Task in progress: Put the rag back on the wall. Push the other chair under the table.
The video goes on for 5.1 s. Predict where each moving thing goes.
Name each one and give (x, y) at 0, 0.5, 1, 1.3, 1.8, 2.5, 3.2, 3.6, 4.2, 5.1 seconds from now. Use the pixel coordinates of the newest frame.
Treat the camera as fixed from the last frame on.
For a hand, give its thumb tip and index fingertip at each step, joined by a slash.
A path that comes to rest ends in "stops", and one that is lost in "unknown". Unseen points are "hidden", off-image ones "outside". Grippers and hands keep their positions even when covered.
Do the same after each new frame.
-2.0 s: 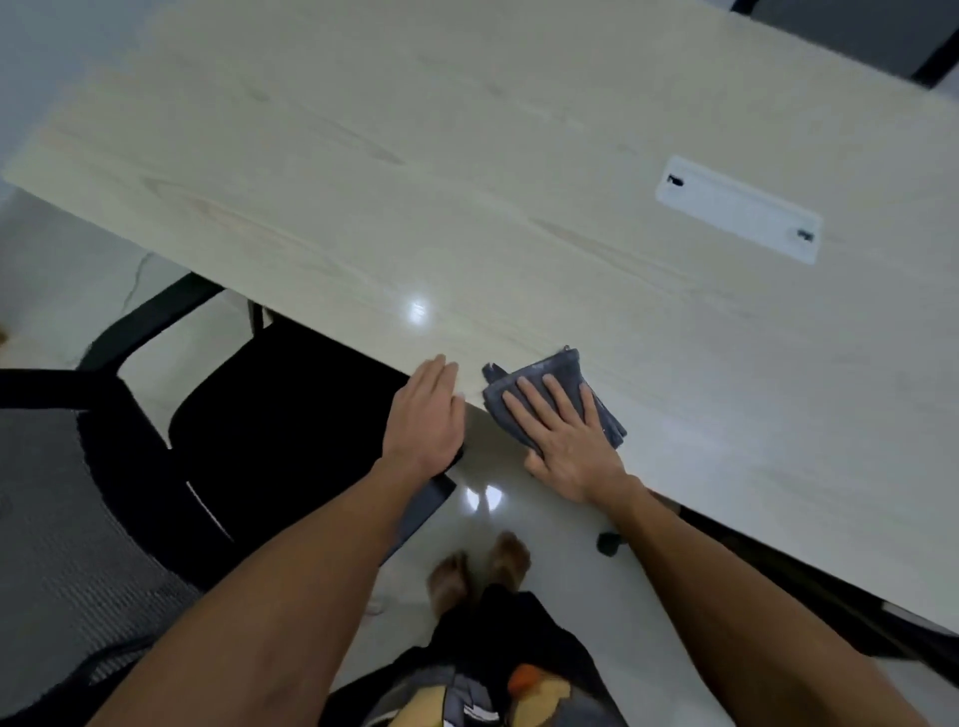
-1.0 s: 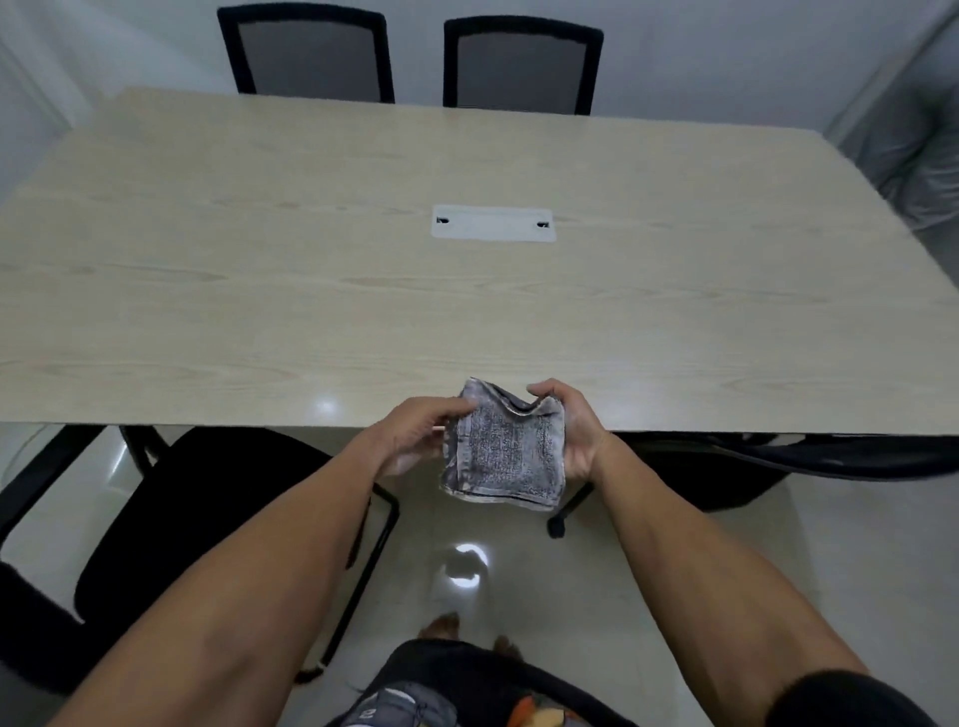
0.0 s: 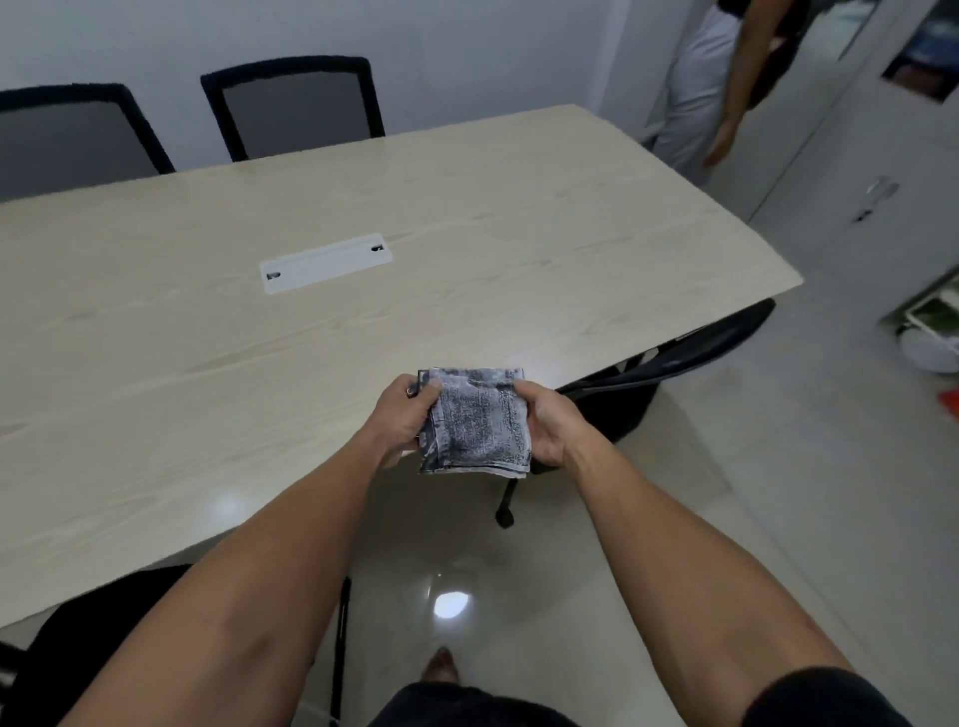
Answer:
folded gray rag: (474, 423) (768, 557) outside hidden hidden hidden hidden hidden hidden hidden
left hand: (436, 379)/(432, 392) (743, 485)/(722, 491) outside outside unknown
right hand: (511, 385)/(500, 394) (831, 540)/(788, 530) outside unknown

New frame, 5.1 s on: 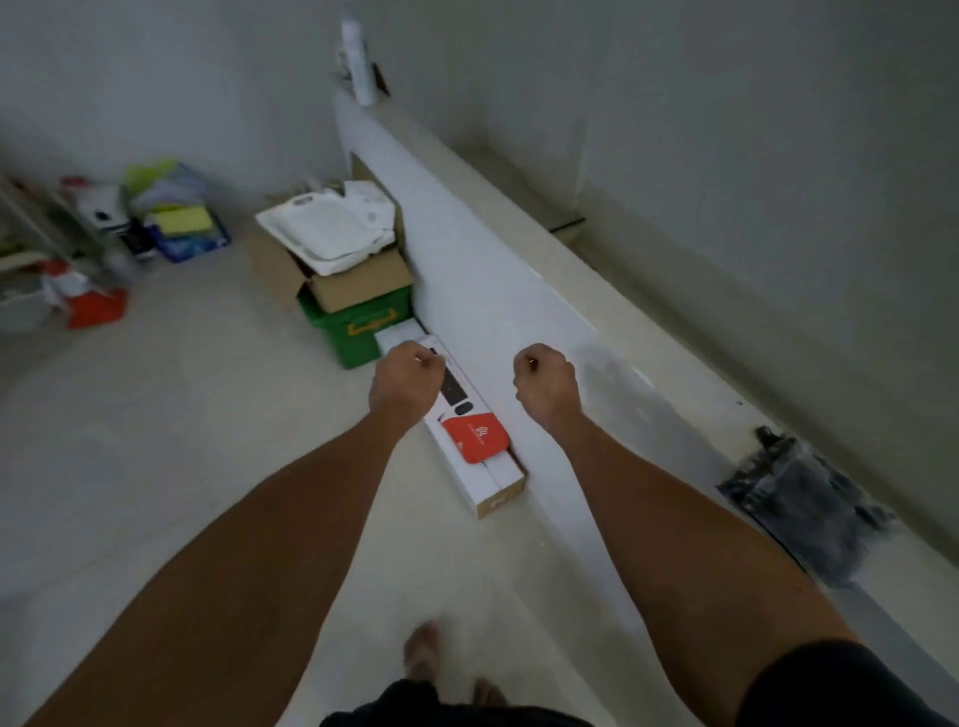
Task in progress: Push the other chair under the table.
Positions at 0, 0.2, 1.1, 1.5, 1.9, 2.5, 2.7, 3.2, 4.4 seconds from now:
left hand: (439, 360)/(436, 371) (309, 396)/(307, 409) outside unknown
right hand: (524, 366)/(514, 375) (407, 380)/(402, 394) outside outside unknown

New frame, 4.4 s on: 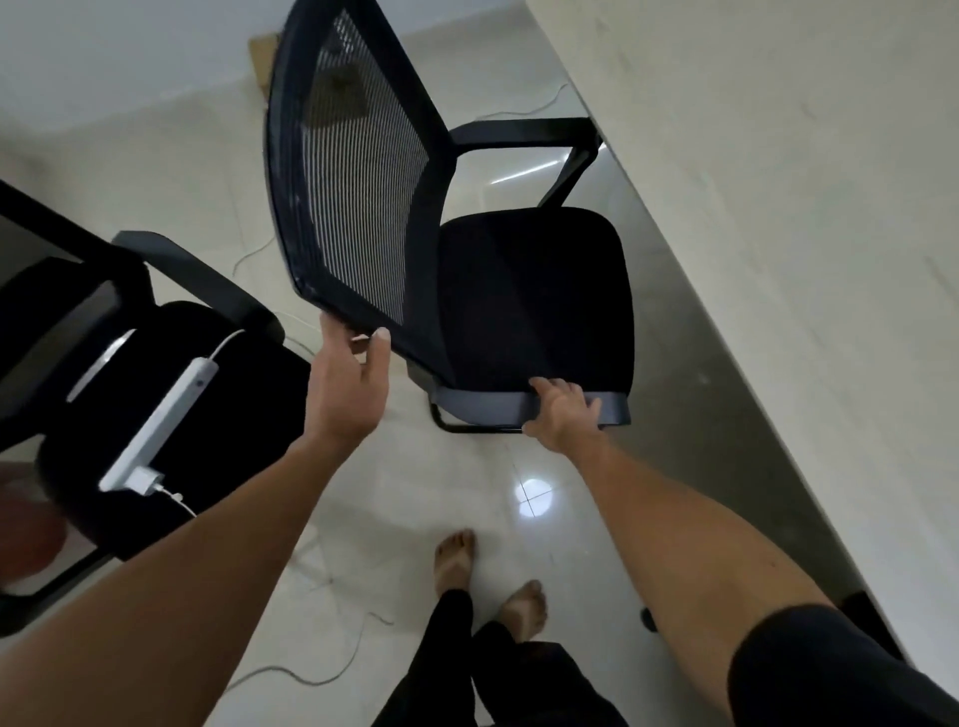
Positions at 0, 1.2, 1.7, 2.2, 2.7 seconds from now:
black mesh-back chair with sled base: (457, 277) (638, 285) (639, 316) (574, 261) (598, 244)
left hand: (380, 330)/(359, 313) (702, 343)/(647, 314) (610, 268)/(602, 258) (587, 168)/(544, 112) (616, 145)/(571, 122)
right hand: (530, 426)/(533, 382) (662, 448)/(668, 435) (735, 349)/(752, 341) (720, 304)/(718, 334) (749, 291)/(745, 305)

